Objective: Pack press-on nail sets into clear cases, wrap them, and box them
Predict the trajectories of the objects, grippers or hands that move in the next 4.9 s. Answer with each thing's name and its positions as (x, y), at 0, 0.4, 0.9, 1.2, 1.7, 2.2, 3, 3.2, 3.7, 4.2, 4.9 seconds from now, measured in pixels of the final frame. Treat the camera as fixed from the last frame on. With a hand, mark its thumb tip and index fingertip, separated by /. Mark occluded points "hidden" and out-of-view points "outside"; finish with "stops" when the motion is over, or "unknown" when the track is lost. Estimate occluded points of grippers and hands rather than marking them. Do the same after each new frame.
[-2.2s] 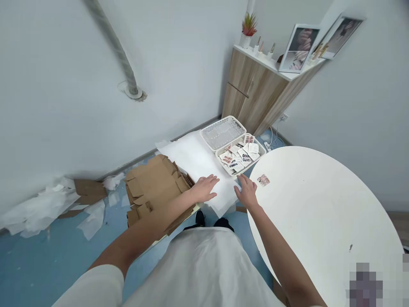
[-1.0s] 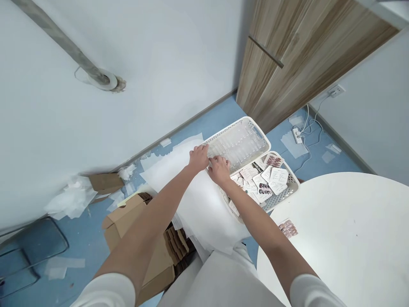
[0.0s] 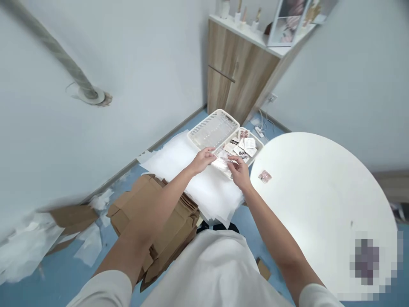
clear plastic hinged case: (221, 159) (264, 204) (310, 236) (321, 241) (316, 235) (316, 239) (318, 244) (321, 246) (317, 239) (306, 231) (298, 225)
left hand: (217, 158)/(216, 150) (265, 207)/(261, 201) (315, 243)/(308, 233) (340, 264)/(329, 249) (327, 238)/(319, 237) (325, 261)/(316, 223) (328, 265)/(327, 234) (333, 268)/(331, 236) (315, 252)/(310, 235) (305, 246)/(301, 231) (291, 237)/(289, 226)
right hand: (229, 163)/(228, 159) (289, 214)/(282, 206) (334, 255)/(332, 245) (340, 259)/(338, 249) (340, 257)/(340, 248) (342, 257)/(337, 253) (331, 268)/(337, 252) (338, 272)/(341, 253) (351, 250)/(336, 244) (332, 255)/(323, 243) (310, 251)/(306, 239)

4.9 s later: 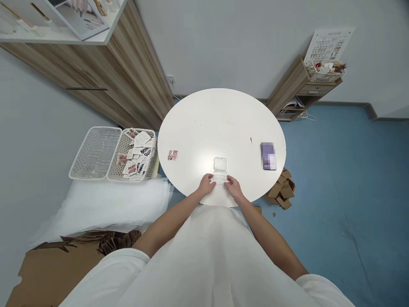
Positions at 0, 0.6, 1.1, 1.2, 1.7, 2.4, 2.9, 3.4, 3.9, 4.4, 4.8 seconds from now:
card of pink press-on nails: (173, 155) (173, 155) (173, 155) (173, 155) (173, 155) (174, 156) (193, 164) (221, 177) stops
left hand: (216, 184)/(213, 177) (216, 185)/(216, 178) (214, 186)/(211, 176) (209, 186)/(207, 176) (169, 165)/(166, 152) (170, 163)/(171, 152) (188, 172)/(189, 159) (218, 184)/(217, 172) (216, 183)/(217, 171) (216, 183)/(218, 170) (215, 180)/(214, 174)

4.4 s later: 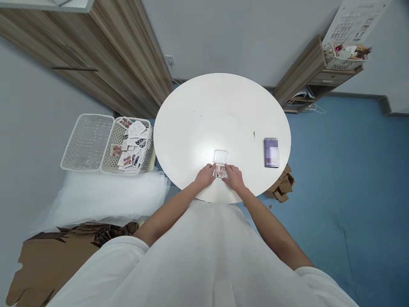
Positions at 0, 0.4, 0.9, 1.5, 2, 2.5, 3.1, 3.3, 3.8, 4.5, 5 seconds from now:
clear plastic hinged case: (220, 164) (219, 165) (218, 168) (221, 170) (221, 175) (224, 173) (211, 168) (191, 162) (166, 148) (164, 143) (165, 143)
card of pink press-on nails: (220, 171) (218, 171) (216, 175) (220, 179) (221, 176) (224, 174) (211, 169) (192, 163) (166, 148) (165, 144) (165, 143)
left hand: (214, 178)/(217, 166) (213, 176)/(213, 170) (212, 176)/(211, 170) (214, 180)/(213, 173) (215, 178)/(213, 171) (217, 174)/(212, 167) (206, 172)/(204, 168) (186, 165)/(184, 161) (161, 149)/(161, 147) (162, 149)/(160, 144) (162, 169)/(159, 162)
right hand: (224, 179)/(224, 165) (223, 180)/(226, 167) (225, 178)/(226, 170) (231, 168)/(228, 164) (234, 170)/(230, 166) (231, 176)/(233, 166) (216, 170)/(219, 163) (194, 163)/(198, 158) (167, 144)/(169, 143) (162, 142)/(165, 146) (170, 164)/(176, 154)

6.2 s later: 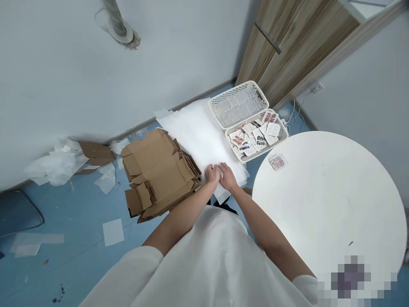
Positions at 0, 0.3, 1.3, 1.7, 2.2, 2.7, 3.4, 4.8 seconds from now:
white foam wrapping sheet: (199, 141) (200, 139) (201, 142) (211, 144) (278, 185) (311, 225) (310, 216) (308, 221)
right hand: (220, 177)/(217, 166) (219, 179)/(215, 167) (229, 155)/(227, 154) (246, 159)/(240, 149) (314, 220)/(314, 205) (308, 259)/(315, 250) (293, 243)/(300, 234) (281, 177)/(283, 170)

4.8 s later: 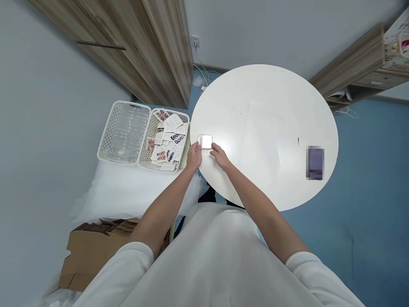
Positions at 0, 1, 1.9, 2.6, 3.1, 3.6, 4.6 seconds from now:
clear plastic hinged case: (205, 142) (263, 181) (263, 188) (263, 188) hidden hidden hidden
card of pink press-on nails: (205, 142) (263, 182) (263, 188) (263, 188) hidden hidden hidden
white foam wrapping sheet: (259, 158) (259, 158) (259, 158) (254, 159) (256, 157) (256, 166) (252, 170)
left hand: (199, 145)/(199, 142) (256, 187)/(254, 179) (242, 195)/(243, 195) (242, 186)/(245, 179) (252, 196)/(256, 186) (254, 192)/(252, 189) (246, 192)/(253, 182)
right hand: (211, 152)/(210, 143) (266, 195)/(264, 182) (272, 200)/(268, 199) (268, 189)/(265, 183) (260, 196)/(260, 188) (262, 194)/(261, 190) (257, 194)/(255, 185)

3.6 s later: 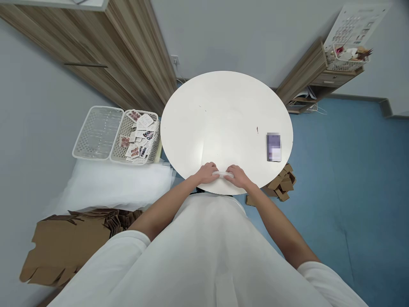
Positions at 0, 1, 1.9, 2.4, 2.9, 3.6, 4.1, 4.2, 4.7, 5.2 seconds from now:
white foam wrapping sheet: (220, 153) (218, 159) (217, 155) (218, 157) (217, 161) (215, 158) (214, 157) (215, 157) (215, 159) (214, 160)
left hand: (218, 176)/(218, 175) (213, 178)/(219, 169) (203, 159)/(202, 160) (216, 170)/(219, 159) (214, 174)/(215, 169) (204, 163)/(204, 155) (215, 177)/(221, 166) (215, 178)/(221, 166) (220, 178)/(223, 164) (213, 177)/(210, 165)
right hand: (225, 177)/(226, 175) (223, 179)/(222, 171) (231, 158)/(231, 155) (223, 171)/(222, 163) (222, 175)/(222, 171) (227, 159)/(232, 153) (225, 164)/(228, 161) (226, 165)/(230, 161) (228, 166)/(224, 165) (225, 171)/(223, 159)

